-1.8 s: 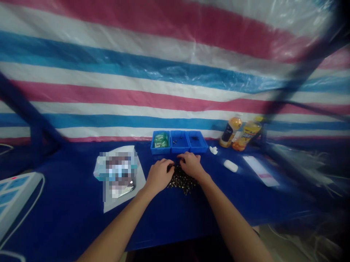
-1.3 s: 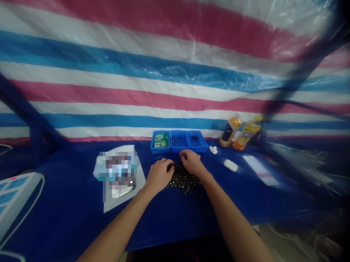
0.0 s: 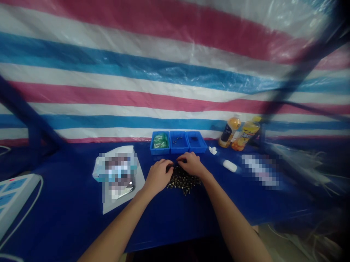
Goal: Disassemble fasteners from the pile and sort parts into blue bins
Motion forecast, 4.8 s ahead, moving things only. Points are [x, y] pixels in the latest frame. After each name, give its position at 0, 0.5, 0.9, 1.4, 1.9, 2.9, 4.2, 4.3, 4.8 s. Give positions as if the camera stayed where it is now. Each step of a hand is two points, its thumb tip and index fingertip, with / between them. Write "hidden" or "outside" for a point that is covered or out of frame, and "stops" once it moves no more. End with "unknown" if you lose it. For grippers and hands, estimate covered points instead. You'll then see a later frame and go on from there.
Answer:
small black metal fastener: hidden [175, 164] [173, 160] [172, 161] [175, 157] [189, 150] hidden hidden hidden
small black metal fastener: hidden hidden hidden hidden hidden hidden [187, 155] [187, 152] [177, 155]
left hand: [172, 167]/[174, 165] [170, 166]/[173, 165] [170, 161]/[173, 160] [171, 160]/[173, 164] [171, 159]/[172, 162] [171, 161]/[173, 162] stops
right hand: [180, 162]/[177, 161] [178, 165]/[176, 165] [175, 159]/[176, 157] [174, 162]/[172, 159] [176, 156]/[177, 164] [189, 150]/[193, 154] [188, 156]/[186, 156] [188, 153]/[185, 153] [178, 158]/[176, 155]

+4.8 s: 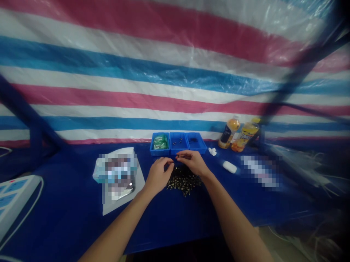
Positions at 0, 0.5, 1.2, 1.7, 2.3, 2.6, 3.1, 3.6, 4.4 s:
small black metal fastener: [177, 156] [176, 162] [188, 147] hidden hidden hidden hidden hidden hidden
left hand: [173, 164]/[175, 163] [176, 164]/[176, 161] [172, 161]/[174, 162] [173, 162]/[175, 164] [173, 162]/[175, 162] [172, 161]/[173, 159] [172, 162]/[173, 162] [169, 158]/[171, 158] [171, 161]/[172, 161]
right hand: [178, 159]/[176, 156] [178, 162]/[176, 162] [189, 147]/[189, 152] [186, 158]/[186, 158] [179, 158]/[178, 158] [174, 162]/[172, 161] [177, 157]/[178, 163] [183, 153]/[183, 157] [201, 141]/[196, 147]

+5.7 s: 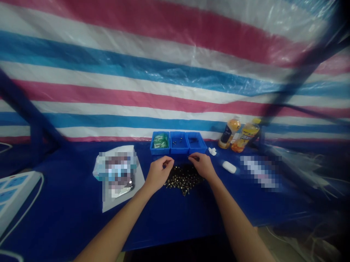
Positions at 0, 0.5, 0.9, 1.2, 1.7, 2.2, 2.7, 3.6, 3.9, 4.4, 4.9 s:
small black metal fastener: [189, 157] [187, 156] [194, 153] [198, 153] [195, 151] hidden hidden hidden hidden hidden hidden
small black metal fastener: hidden hidden hidden hidden hidden hidden [188, 165] [192, 154] [190, 154] [194, 154] [202, 151]
right hand: [189, 158]/[188, 158] [188, 156]/[187, 155] [195, 152]/[198, 160] [198, 150]/[202, 158] [196, 152]/[194, 153] [191, 166]/[186, 163] [189, 165]/[188, 166] [195, 156]/[191, 154] [194, 156]/[190, 155] [193, 153]/[195, 160] [202, 151]/[208, 158]

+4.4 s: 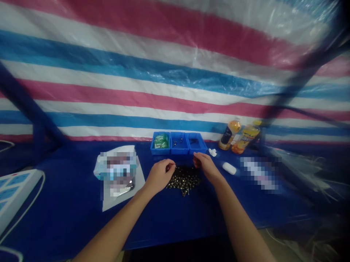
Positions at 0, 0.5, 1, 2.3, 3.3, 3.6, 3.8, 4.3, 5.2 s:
small black metal fastener: [194, 154] [203, 152] [205, 149] [179, 143] hidden hidden hidden hidden hidden
small black metal fastener: hidden hidden hidden hidden hidden hidden [194, 164] [195, 157] [202, 154]
right hand: [194, 153]/[196, 160] [203, 152]/[208, 158] [207, 147]/[205, 150] [183, 147]/[181, 148] [196, 156]/[196, 157] [194, 163]/[193, 163] [194, 164]/[193, 165] [198, 159]/[194, 157] [203, 154]/[207, 162]

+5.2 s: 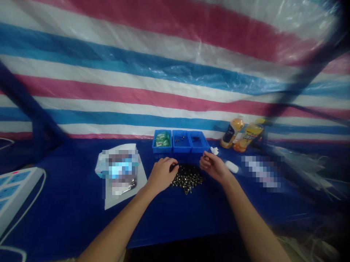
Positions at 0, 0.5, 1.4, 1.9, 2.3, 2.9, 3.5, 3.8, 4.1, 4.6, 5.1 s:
left hand: [177, 166]/[179, 164] [177, 166]/[179, 165] [177, 166]/[178, 165] [177, 166]/[179, 165] [177, 167]/[179, 165] [179, 163]/[180, 165] [170, 164]/[175, 164] [165, 162]/[170, 163] [170, 164]/[174, 164] [181, 166]/[181, 170] [180, 163]/[181, 164]
right hand: [205, 152]/[209, 161] [208, 151]/[213, 159] [207, 150]/[204, 147] [204, 169]/[198, 167] [203, 167]/[201, 168] [183, 163]/[182, 160] [182, 172]/[179, 168] [181, 170]/[178, 168] [181, 170]/[180, 169] [181, 169]/[181, 166] [184, 163]/[183, 166]

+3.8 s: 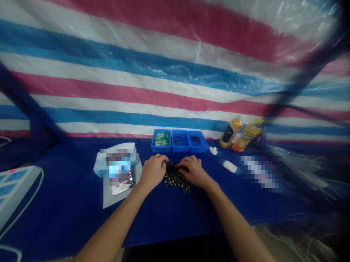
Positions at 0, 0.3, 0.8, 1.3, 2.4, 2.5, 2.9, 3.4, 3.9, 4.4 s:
small black metal fastener: hidden hidden [180, 165] [181, 163] [198, 150] hidden hidden hidden hidden hidden
left hand: [164, 161]/[169, 163] [168, 163]/[172, 163] [179, 165]/[179, 169] [178, 162]/[180, 164] [175, 161]/[178, 162] [175, 161]/[178, 162] [173, 161]/[176, 162] [174, 162]/[177, 163] stops
right hand: [179, 170]/[176, 167] [179, 169]/[178, 168] [180, 168]/[179, 166] [183, 163]/[181, 165] [199, 150]/[198, 148] [197, 153]/[196, 153] [195, 161]/[191, 161] [195, 163]/[192, 163] [194, 160]/[193, 160] [196, 155]/[198, 166]

